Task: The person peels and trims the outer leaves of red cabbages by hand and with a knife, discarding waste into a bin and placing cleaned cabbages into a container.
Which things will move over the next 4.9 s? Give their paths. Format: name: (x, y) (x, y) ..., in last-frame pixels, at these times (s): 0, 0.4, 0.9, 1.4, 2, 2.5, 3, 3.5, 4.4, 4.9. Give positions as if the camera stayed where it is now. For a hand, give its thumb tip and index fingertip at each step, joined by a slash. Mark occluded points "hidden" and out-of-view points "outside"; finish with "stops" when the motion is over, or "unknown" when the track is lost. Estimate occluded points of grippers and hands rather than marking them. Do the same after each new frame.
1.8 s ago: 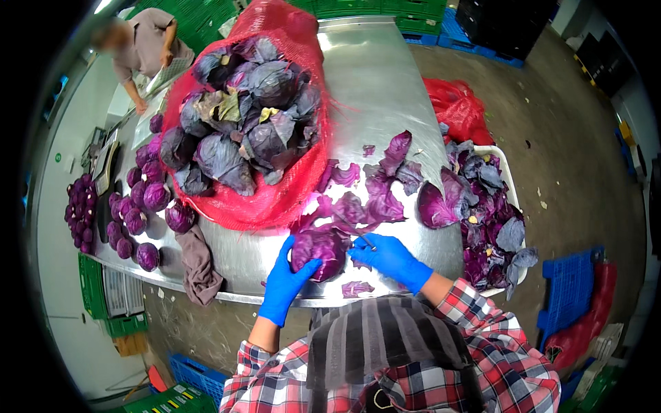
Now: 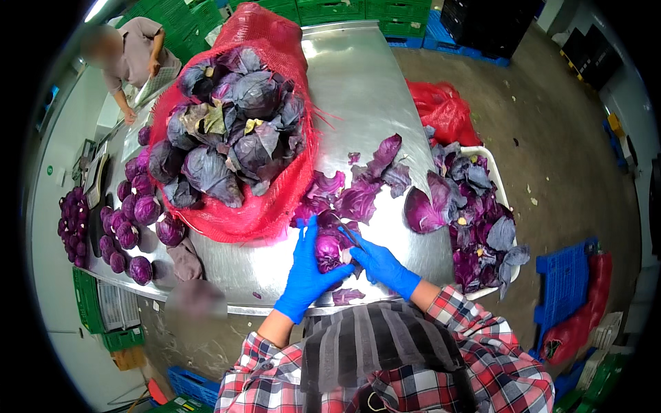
red cabbage head: (328, 251) (326, 246) (323, 234) (320, 247) (320, 250) (345, 238) (340, 247) (330, 248) (310, 269) (317, 273)
small knife: (347, 233) (336, 229) (324, 209) (341, 213) (357, 205) hidden hidden hidden (372, 210) (362, 249)
large purple cabbage leaf: hidden hidden hidden hidden hidden hidden hidden hidden (345, 212) (367, 195)
left hand: (343, 264)/(305, 223) (345, 256)/(306, 223) (338, 234)/(298, 216) (331, 258)/(296, 231) (329, 260)/(293, 236) (362, 258)/(316, 220) (354, 267)/(317, 223) (339, 263)/(313, 228) (317, 283)/(290, 249) (326, 287)/(292, 258)
right hand: (352, 248)/(348, 229) (345, 245)/(347, 222) (333, 214)/(340, 230) (345, 226)/(351, 227) (361, 227)/(370, 198) (355, 216)/(357, 213) (360, 217)/(367, 201) (347, 241)/(350, 233) (360, 232)/(362, 225) (364, 257)/(361, 245)

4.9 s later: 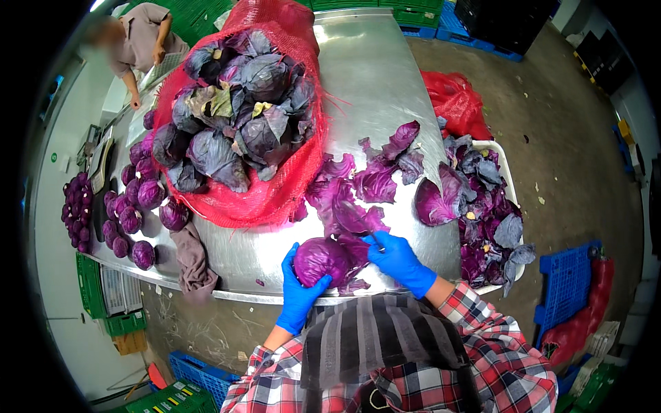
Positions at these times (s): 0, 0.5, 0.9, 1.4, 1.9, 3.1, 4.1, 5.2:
small knife: (368, 240) (320, 228) (436, 171) (376, 217) (340, 229) (368, 248) hidden (358, 238)
purple cabbage leaf: (353, 249) (344, 249) (417, 191) hidden hidden hidden hidden hidden
left hand: (330, 277)/(296, 246) (284, 259)/(306, 242) (282, 250)/(310, 238) (286, 250)/(312, 236) (312, 253)/(295, 229) (322, 251)/(310, 228) (307, 245)/(309, 231) (270, 244)/(308, 236)
right hand: (370, 248)/(367, 235) (346, 249)/(325, 223) (427, 193)/(427, 174) (374, 234)/(366, 226) (333, 264)/(342, 246) (355, 249)/(355, 246) (336, 253)/(342, 237) (346, 237)/(345, 246)

